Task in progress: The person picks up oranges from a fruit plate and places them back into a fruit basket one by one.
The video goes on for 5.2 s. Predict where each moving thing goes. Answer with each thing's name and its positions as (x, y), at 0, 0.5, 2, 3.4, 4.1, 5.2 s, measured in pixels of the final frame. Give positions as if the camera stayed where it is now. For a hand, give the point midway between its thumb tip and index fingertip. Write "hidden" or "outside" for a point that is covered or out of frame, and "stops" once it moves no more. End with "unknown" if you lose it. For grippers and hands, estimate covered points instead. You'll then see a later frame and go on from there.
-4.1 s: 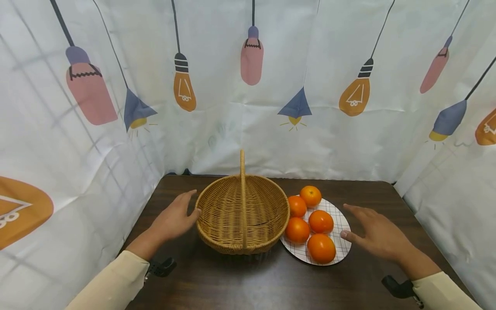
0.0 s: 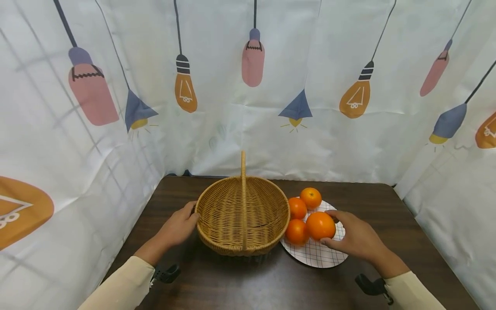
large orange: (320, 226) (314, 219) (295, 212) (246, 237) stops
right hand: (317, 230) (311, 222) (289, 213) (278, 217) (288, 221) (301, 221)

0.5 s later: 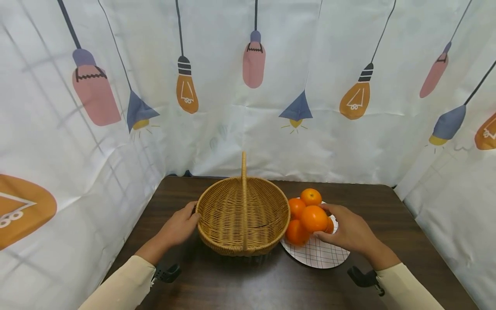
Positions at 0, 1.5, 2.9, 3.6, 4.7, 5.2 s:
large orange: (314, 219) (295, 211) (246, 235) stops
right hand: (311, 222) (289, 213) (278, 217) (289, 221) (301, 221) (308, 223)

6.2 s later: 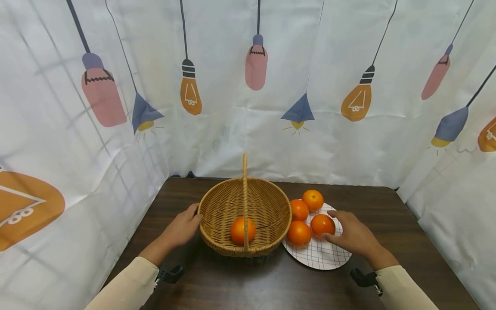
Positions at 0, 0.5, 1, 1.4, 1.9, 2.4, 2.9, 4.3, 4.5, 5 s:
orange: (322, 226) (323, 226) (323, 227) (323, 227) (324, 222) (320, 215) (314, 210) (298, 204) (295, 204) (287, 204)
right hand: (319, 227) (318, 228) (318, 230) (318, 231) (319, 225) (315, 217) (309, 211) (291, 205) (288, 205) (281, 204)

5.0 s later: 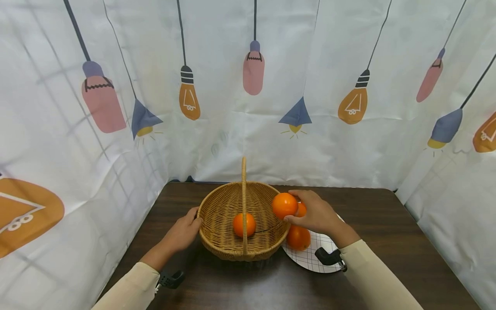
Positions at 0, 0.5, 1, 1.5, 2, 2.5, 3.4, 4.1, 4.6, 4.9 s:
orange: (284, 206) (233, 225) stops
orange: (298, 238) (298, 238) (298, 238) (298, 238) (298, 238) (298, 238) (299, 236) (298, 238) (304, 230) (305, 224)
right hand: (280, 207) (284, 210) (293, 217) (298, 224) (300, 230) (298, 234) (294, 239) (294, 241) (299, 234) (302, 227)

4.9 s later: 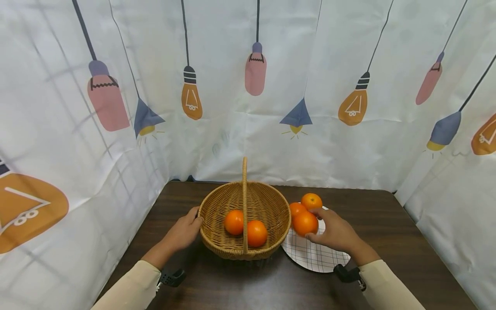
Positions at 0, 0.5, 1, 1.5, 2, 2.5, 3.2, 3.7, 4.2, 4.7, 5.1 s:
orange: (305, 224) (305, 216) (303, 210) (298, 206) (292, 205) (285, 206) (253, 216) stops
right hand: (302, 227) (303, 219) (300, 212) (294, 209) (288, 208) (282, 208) (280, 208) (284, 211) (290, 213) (294, 215) (295, 215)

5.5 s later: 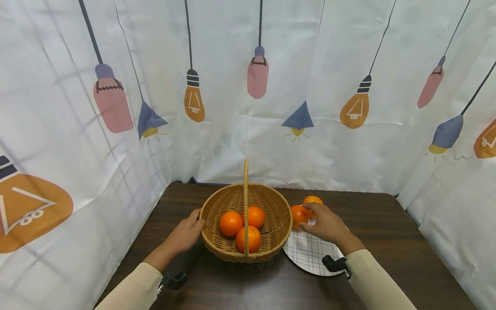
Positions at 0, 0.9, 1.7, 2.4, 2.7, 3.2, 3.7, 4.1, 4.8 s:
right hand: (295, 218) (307, 210) (309, 207) (309, 206) (309, 208) stops

